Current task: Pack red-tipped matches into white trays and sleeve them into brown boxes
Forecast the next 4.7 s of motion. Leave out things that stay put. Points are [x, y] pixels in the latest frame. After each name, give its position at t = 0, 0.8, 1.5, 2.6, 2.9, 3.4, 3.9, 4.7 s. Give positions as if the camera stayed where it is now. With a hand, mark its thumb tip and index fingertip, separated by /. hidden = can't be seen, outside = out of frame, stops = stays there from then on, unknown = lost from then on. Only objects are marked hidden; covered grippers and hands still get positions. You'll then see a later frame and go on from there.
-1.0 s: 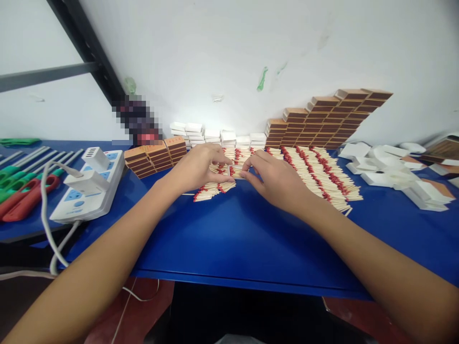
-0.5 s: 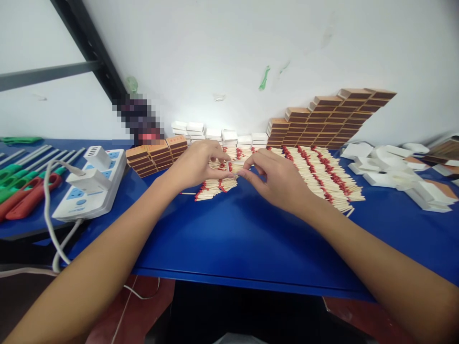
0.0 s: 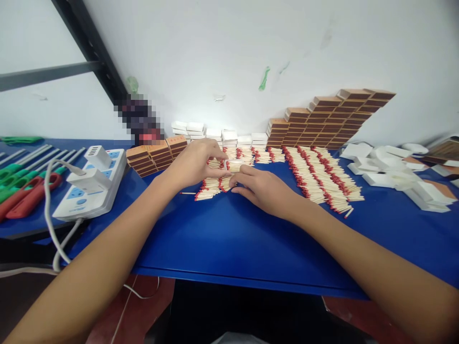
left hand: [232, 171]/[226, 166] [232, 172]/[227, 165] [233, 173]/[226, 166] [240, 181]/[235, 169] [237, 174]/[229, 166] [233, 172]/[226, 166] stops
right hand: [236, 188]/[233, 189] [236, 188]/[232, 191] [240, 182]/[240, 186] [247, 168]/[246, 170] [240, 175]/[239, 177] [236, 189]/[235, 192] [235, 188]/[234, 193] [238, 187]/[238, 191]

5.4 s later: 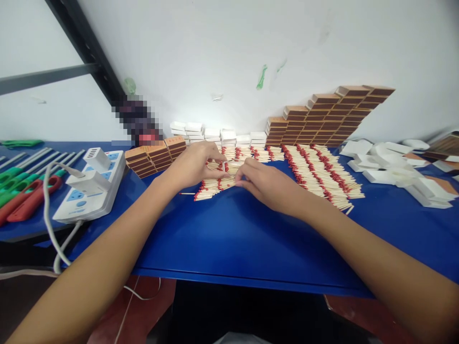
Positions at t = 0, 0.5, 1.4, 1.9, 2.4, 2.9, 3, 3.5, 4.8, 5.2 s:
white matchbox tray with matches: [234, 168] [239, 171] [234, 166] [242, 176] [236, 168] [234, 168] [235, 168] [239, 174] stops
left hand: [233, 175]/[227, 167] [238, 178]/[232, 170] [230, 171]/[222, 168] [238, 183]/[232, 173] [234, 174]/[228, 169] [232, 173]/[227, 168] [232, 173]/[227, 168] [235, 181]/[232, 170] stops
right hand: [240, 181]/[240, 185] [244, 171]/[243, 172] [235, 188]/[236, 190] [245, 172]/[245, 172] [240, 182]/[240, 184] [238, 190]/[238, 193] [237, 190]/[238, 194] [245, 170]/[244, 172] [246, 168]/[245, 170] [250, 165]/[249, 167]

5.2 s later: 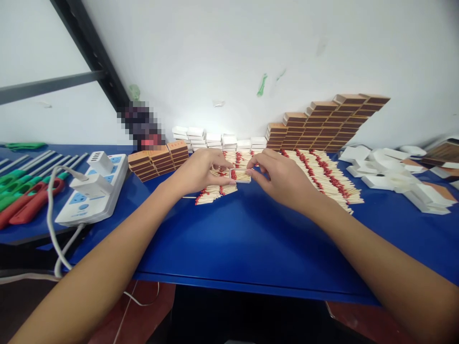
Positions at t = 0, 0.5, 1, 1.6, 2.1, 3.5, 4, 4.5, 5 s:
white matchbox tray with matches: [241, 176] [252, 189] [257, 197] [257, 197] [257, 198] [257, 199] [258, 199] [258, 199] [253, 196]
left hand: [237, 185]/[235, 173] [247, 198]/[245, 184] [254, 209]/[246, 195] [255, 210]/[248, 196] [255, 210]/[249, 196] [253, 211]/[248, 196] [253, 210]/[248, 196] [253, 210]/[248, 196] [251, 206]/[245, 194]
right hand: [250, 170]/[250, 172] [261, 172]/[266, 177] [267, 195]/[262, 197] [265, 194]/[260, 197] [262, 193]/[262, 195] [265, 190]/[263, 192] [259, 194]/[260, 197] [258, 194]/[265, 197] [269, 164]/[271, 169]

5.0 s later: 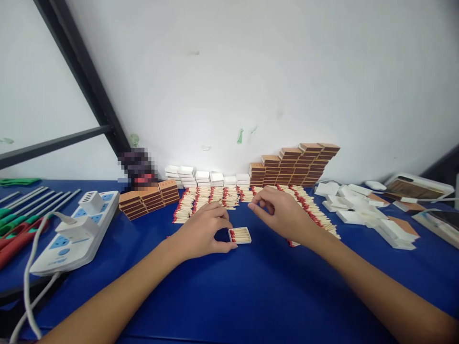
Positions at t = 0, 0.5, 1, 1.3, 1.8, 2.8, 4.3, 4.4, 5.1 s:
white matchbox tray with matches: [240, 235] [235, 225] [234, 221] [232, 220] [230, 217] [236, 216] hidden hidden hidden
brown matchbox sleeve: [256, 166] [256, 166] [256, 166] [255, 164] [254, 166] [254, 214] [240, 220] [214, 193] [133, 219]
left hand: [237, 247]/[232, 233] [231, 234]/[227, 226] [230, 231]/[226, 222] [230, 230]/[225, 220] [227, 227]/[222, 217] [231, 226]/[229, 213] [236, 232]/[233, 215] [211, 202]/[208, 191] [128, 226]/[126, 222]
right hand: [251, 204]/[254, 208] [258, 166]/[253, 160] [258, 172]/[255, 167] [259, 169]/[252, 164] [257, 174]/[251, 164] [252, 224]/[246, 211] [252, 205]/[236, 191] [252, 205]/[242, 188] [248, 216]/[237, 211]

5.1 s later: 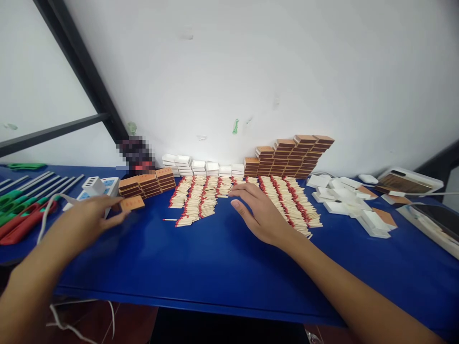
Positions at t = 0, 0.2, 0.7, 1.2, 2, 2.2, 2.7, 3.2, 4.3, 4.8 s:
white matchbox tray: [199, 163] [199, 163] [199, 163] [197, 163] [233, 217] [241, 230] [242, 229] [235, 220] [235, 217] [233, 216]
left hand: [127, 209]/[125, 206] [132, 216]/[130, 212] [135, 209]/[126, 209] [196, 175]/[198, 171] [234, 222]/[229, 220] [240, 240]/[242, 218] [233, 231]/[236, 216] [230, 223]/[229, 214] [230, 220]/[228, 211] [228, 219]/[226, 210]
right hand: [234, 203]/[226, 198] [232, 204]/[226, 206] [231, 206]/[226, 212] [242, 194]/[242, 199] [249, 192]/[249, 195] [242, 190]/[243, 193] [244, 189]/[244, 191] [245, 191]/[246, 195] [243, 189]/[242, 192] [246, 193]/[247, 196]

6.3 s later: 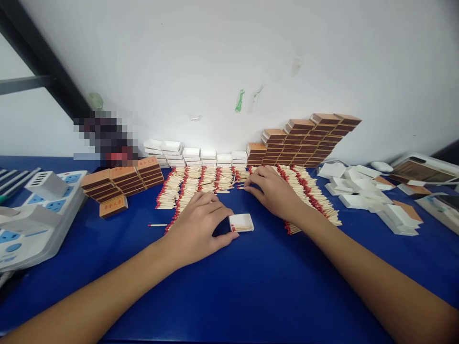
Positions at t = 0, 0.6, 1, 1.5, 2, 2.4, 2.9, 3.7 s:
white matchbox tray: [241, 223] [232, 211] [233, 213] [238, 219] [233, 214] [231, 208] [228, 207] [238, 219]
left hand: [238, 232]/[234, 218] [229, 219]/[225, 209] [230, 222]/[227, 211] [234, 226]/[231, 217] [229, 221]/[226, 210] [227, 216]/[224, 205] [226, 215]/[222, 204] [233, 225]/[231, 213]
right hand: [248, 187]/[247, 188] [238, 206]/[240, 213] [234, 209]/[237, 213] [229, 193]/[232, 197] [233, 194]/[236, 198] [233, 192]/[234, 197] [238, 202]/[237, 208] [248, 182]/[249, 185]

